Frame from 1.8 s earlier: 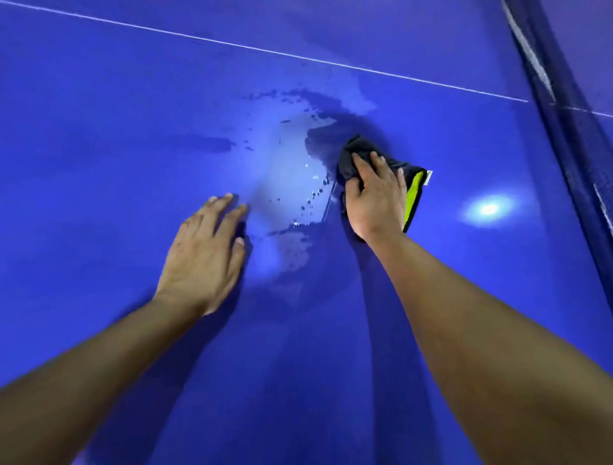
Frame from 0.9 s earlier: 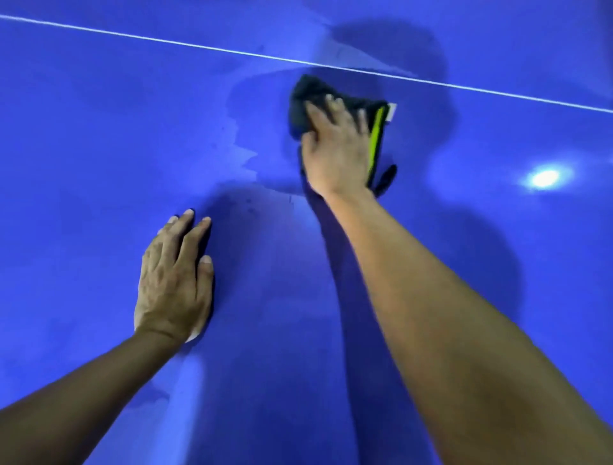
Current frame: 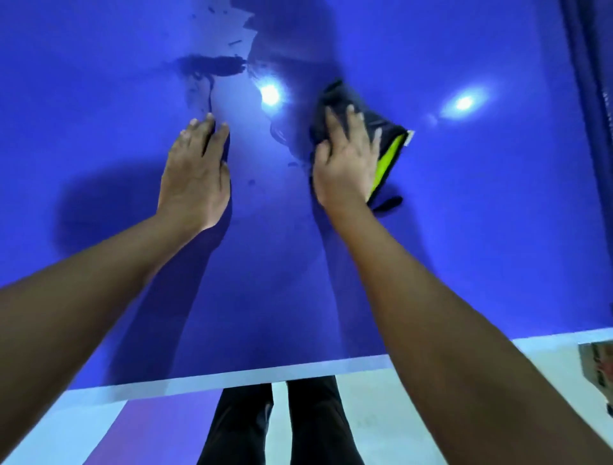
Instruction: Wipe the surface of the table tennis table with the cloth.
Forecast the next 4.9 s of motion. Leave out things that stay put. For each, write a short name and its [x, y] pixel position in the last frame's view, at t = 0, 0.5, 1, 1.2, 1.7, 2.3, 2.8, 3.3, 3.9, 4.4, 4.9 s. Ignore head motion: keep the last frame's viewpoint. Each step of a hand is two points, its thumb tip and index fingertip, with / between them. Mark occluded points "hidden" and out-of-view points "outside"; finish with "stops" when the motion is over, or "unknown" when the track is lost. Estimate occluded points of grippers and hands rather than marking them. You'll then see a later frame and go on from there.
dark grey cloth with yellow-green lining: [356, 139] [367, 234] [439, 6] outside outside outside [571, 40] [320, 45] [555, 99] [501, 111] [304, 152]
left hand: [218, 163]/[217, 130] [262, 158]/[262, 126] [362, 101]/[351, 80] [405, 80]/[390, 60] [399, 80]/[386, 60] [348, 141]/[333, 118] [358, 143]/[341, 119] [358, 212]/[357, 183] [368, 230]/[363, 198] [376, 239]/[367, 208] [336, 302]/[326, 270]
right hand: [327, 144]/[335, 112] [341, 241]/[344, 205] [421, 6]/outside outside outside outside [558, 33]/[562, 22] [301, 62]/[289, 34] [537, 98]/[536, 77] [477, 109]/[478, 83] [292, 171]/[274, 148]

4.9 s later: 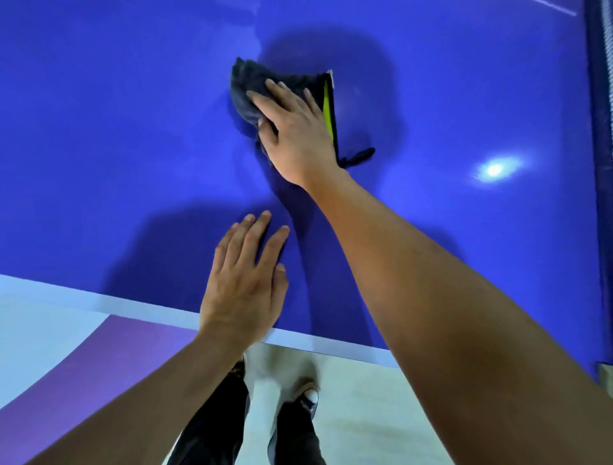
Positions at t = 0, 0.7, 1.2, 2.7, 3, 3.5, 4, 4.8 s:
dark grey cloth with yellow-green lining: [285, 107] [597, 229] [311, 192] [185, 274] [160, 244] [235, 76] outside outside
left hand: [275, 263]/[276, 230] [276, 257]/[276, 226] [241, 274]/[245, 241] [65, 307]/[84, 267] outside/[35, 265] [32, 111]/[58, 95] [39, 56]/[53, 27] [40, 58]/[55, 27]
right hand: [268, 121]/[258, 97] [579, 220]/[587, 200] [282, 199]/[275, 169] [145, 282]/[160, 243] [119, 241]/[143, 202] [201, 71]/[222, 44] outside outside

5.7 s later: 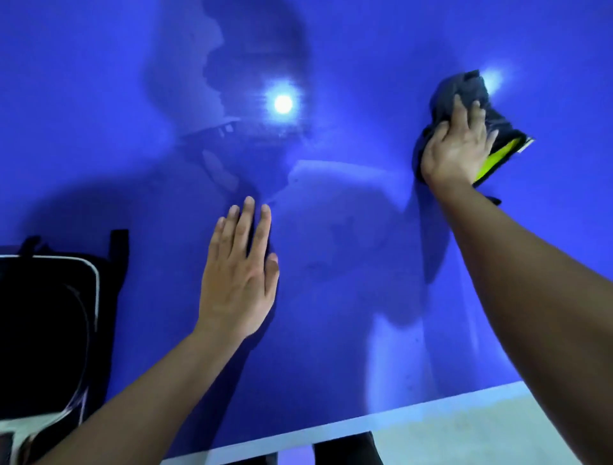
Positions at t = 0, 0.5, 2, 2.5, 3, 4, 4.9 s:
dark grey cloth with yellow-green lining: [467, 129] [249, 199] [465, 322] [372, 358] [287, 355] [188, 325] [190, 206]
left hand: [268, 252]/[257, 210] [239, 377]/[218, 333] [227, 379]/[215, 335] [229, 380]/[215, 332] outside outside outside
right hand: [444, 125]/[457, 98] [236, 224]/[224, 189] [435, 323]/[445, 283] [350, 375]/[342, 332] [252, 370]/[268, 322] [158, 334]/[159, 294] [161, 216]/[165, 179]

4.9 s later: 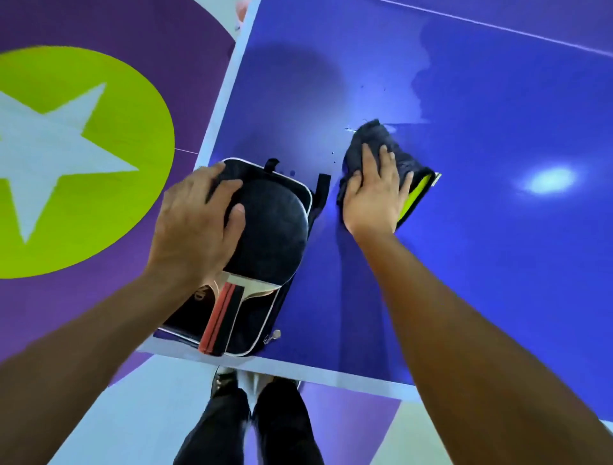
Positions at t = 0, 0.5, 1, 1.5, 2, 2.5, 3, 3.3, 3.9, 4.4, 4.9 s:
dark grey cloth with yellow-green lining: [385, 175] [279, 108] [310, 100] [400, 86] [268, 44] [471, 71] outside [379, 10] [269, 12] [396, 18] outside
left hand: [236, 205]/[233, 184] [219, 210]/[221, 194] [209, 172]/[214, 157] [246, 119]/[255, 103] [246, 122]/[256, 106] [248, 121]/[255, 102] [247, 120]/[256, 100] [247, 120]/[256, 98] [247, 120]/[256, 102] [352, 110]/[355, 89] [403, 113]/[397, 97]
right hand: [361, 175]/[371, 149] [252, 120]/[250, 88] [294, 109]/[288, 81] [375, 82]/[390, 58] [255, 55]/[244, 34] [455, 59]/[472, 46] [235, 9]/outside [362, 12]/outside [248, 19]/outside [380, 19]/outside outside

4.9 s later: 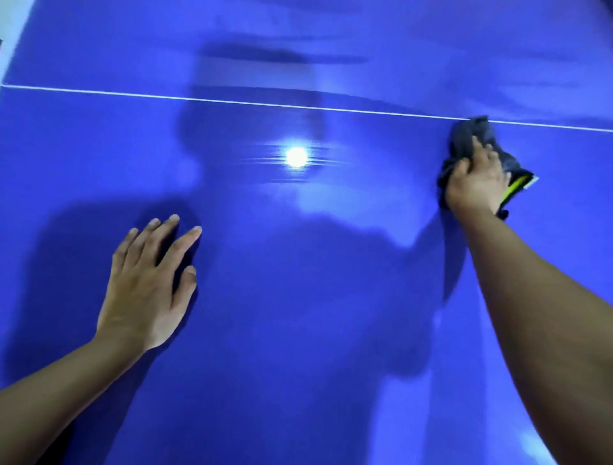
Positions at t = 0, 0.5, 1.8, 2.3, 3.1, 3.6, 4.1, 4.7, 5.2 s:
dark grey cloth with yellow-green lining: [482, 170] [331, 186] [439, 249] [414, 290] outside [323, 379] [319, 433] outside outside
left hand: [188, 267]/[190, 233] [120, 276]/[129, 233] [203, 361]/[196, 317] [104, 394]/[110, 347] outside outside outside outside outside
right hand: [464, 162]/[476, 142] [306, 186]/[323, 157] [417, 252]/[422, 219] [388, 283]/[412, 255] outside [287, 378]/[308, 334] [288, 452]/[296, 390] outside outside

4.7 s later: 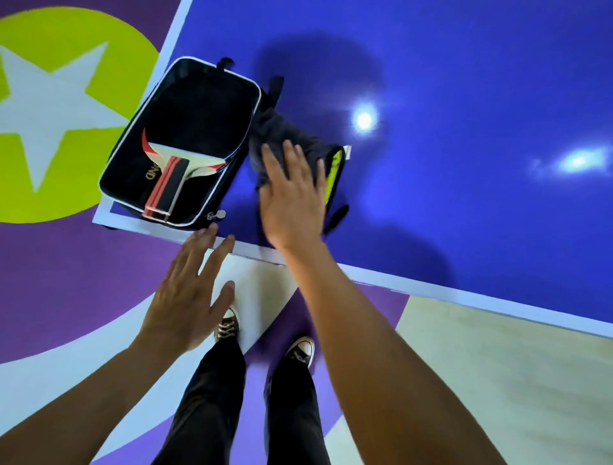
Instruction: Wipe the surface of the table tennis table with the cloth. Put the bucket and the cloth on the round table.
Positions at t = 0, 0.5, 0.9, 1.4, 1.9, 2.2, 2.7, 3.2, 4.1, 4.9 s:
dark grey cloth with yellow-green lining: [297, 165] [368, 200] [255, 230] [105, 289] outside outside outside outside outside outside
left hand: [229, 279]/[227, 239] [192, 283]/[199, 247] [127, 315]/[139, 281] outside outside outside outside outside outside outside
right hand: [271, 184]/[274, 150] [332, 200]/[357, 171] [240, 274]/[233, 225] [124, 353]/[115, 288] outside outside outside outside outside outside

